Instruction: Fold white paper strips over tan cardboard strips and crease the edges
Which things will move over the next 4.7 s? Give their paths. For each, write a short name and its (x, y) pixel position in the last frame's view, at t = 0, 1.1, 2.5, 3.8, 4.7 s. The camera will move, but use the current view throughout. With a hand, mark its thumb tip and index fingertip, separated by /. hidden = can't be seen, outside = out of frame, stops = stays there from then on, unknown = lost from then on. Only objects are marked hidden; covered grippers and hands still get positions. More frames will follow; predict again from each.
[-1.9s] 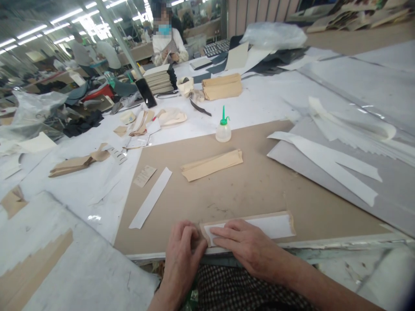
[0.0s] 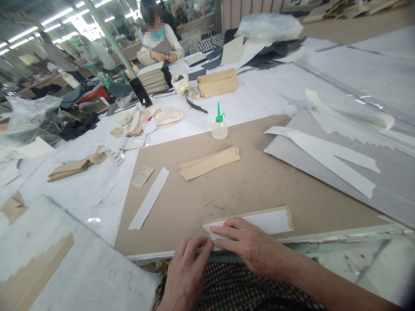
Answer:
tan strip with white paper lining: (250, 225) (250, 225) (251, 224) (252, 226) (244, 234)
left hand: (198, 257)/(212, 242) (197, 246)/(209, 233) (201, 232)/(202, 225) (204, 235)/(204, 227) (206, 245)/(202, 229)
right hand: (234, 249)/(213, 244) (226, 245)/(209, 232) (224, 246)/(209, 231) (225, 236)/(216, 228) (218, 230)/(216, 230)

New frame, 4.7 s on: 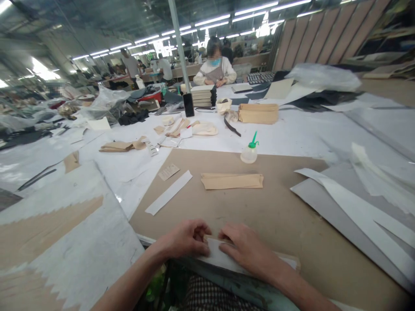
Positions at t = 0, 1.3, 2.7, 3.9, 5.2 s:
tan strip with white paper lining: (250, 260) (251, 257) (254, 260) (257, 266) (259, 267)
left hand: (210, 253)/(209, 238) (201, 250)/(207, 245) (226, 258)/(233, 258) (291, 265)/(295, 264) (292, 271)/(299, 261)
right hand: (224, 246)/(222, 244) (223, 249)/(216, 247) (266, 258)/(257, 250) (315, 276)/(305, 270) (320, 286)/(307, 270)

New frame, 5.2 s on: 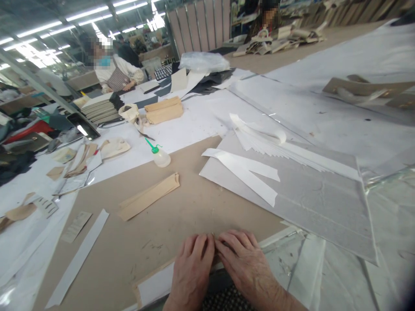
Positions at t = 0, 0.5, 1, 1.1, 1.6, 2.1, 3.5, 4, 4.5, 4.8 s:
tan strip with white paper lining: (174, 275) (174, 272) (183, 263) (180, 264) (179, 267) (180, 267) (157, 281) outside outside outside
left hand: (206, 251)/(211, 236) (196, 252)/(204, 240) (186, 265)/(189, 249) (176, 272)/(179, 255) (157, 285)/(162, 279) (164, 279)/(169, 267) (112, 303)/(125, 295) outside unknown
right hand: (222, 250)/(212, 243) (221, 251)/(205, 237) (218, 251)/(204, 237) (219, 250)/(203, 237) (220, 249)/(202, 236) (222, 251)/(202, 244) (147, 281)/(144, 289) outside outside outside

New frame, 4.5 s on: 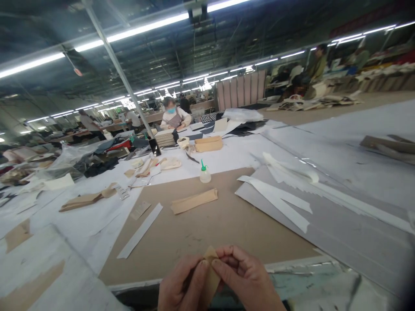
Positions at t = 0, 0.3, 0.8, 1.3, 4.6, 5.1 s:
tan strip with white paper lining: (210, 272) (215, 272) (219, 277) (221, 267) (195, 203) (195, 203)
right hand: (212, 260)/(210, 261) (229, 255)/(223, 255) (231, 251)/(230, 255) (232, 243)/(234, 256) unknown

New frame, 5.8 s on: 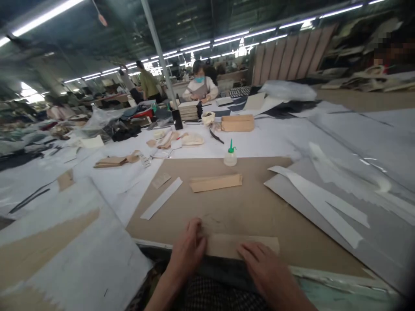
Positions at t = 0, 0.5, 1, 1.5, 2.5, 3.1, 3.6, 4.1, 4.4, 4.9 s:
tan cardboard strip: (240, 246) (231, 246) (263, 251) (254, 248) (234, 242) stops
white paper strip: (320, 204) (320, 204) (320, 204) (317, 206) (300, 183) (291, 308) outside (229, 254) (230, 252) (232, 251)
left hand: (201, 238)/(201, 225) (207, 260)/(218, 252) (285, 243)/(287, 246) (338, 222)/(339, 223) (293, 181)/(297, 179) (242, 297)/(238, 308) unknown
right hand: (255, 255)/(239, 244) (243, 263)/(237, 252) (341, 273)/(322, 260) outside (295, 195)/(293, 189) (325, 282)/(272, 262) outside (276, 253)/(279, 258) stops

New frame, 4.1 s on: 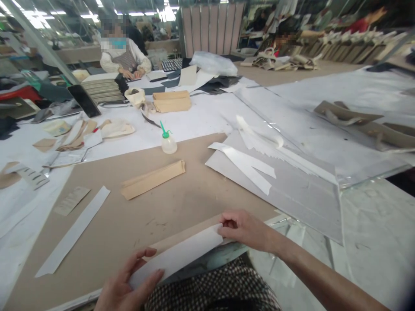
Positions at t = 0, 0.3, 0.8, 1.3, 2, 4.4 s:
white paper strip: (178, 256) (179, 251) (182, 248) (182, 245) (187, 241) (183, 246)
right hand: (219, 231)/(223, 234) (220, 229)/(225, 230) (221, 228)/(226, 230) (221, 225)/(225, 230) (214, 228)/(225, 229) (210, 259)/(211, 225)

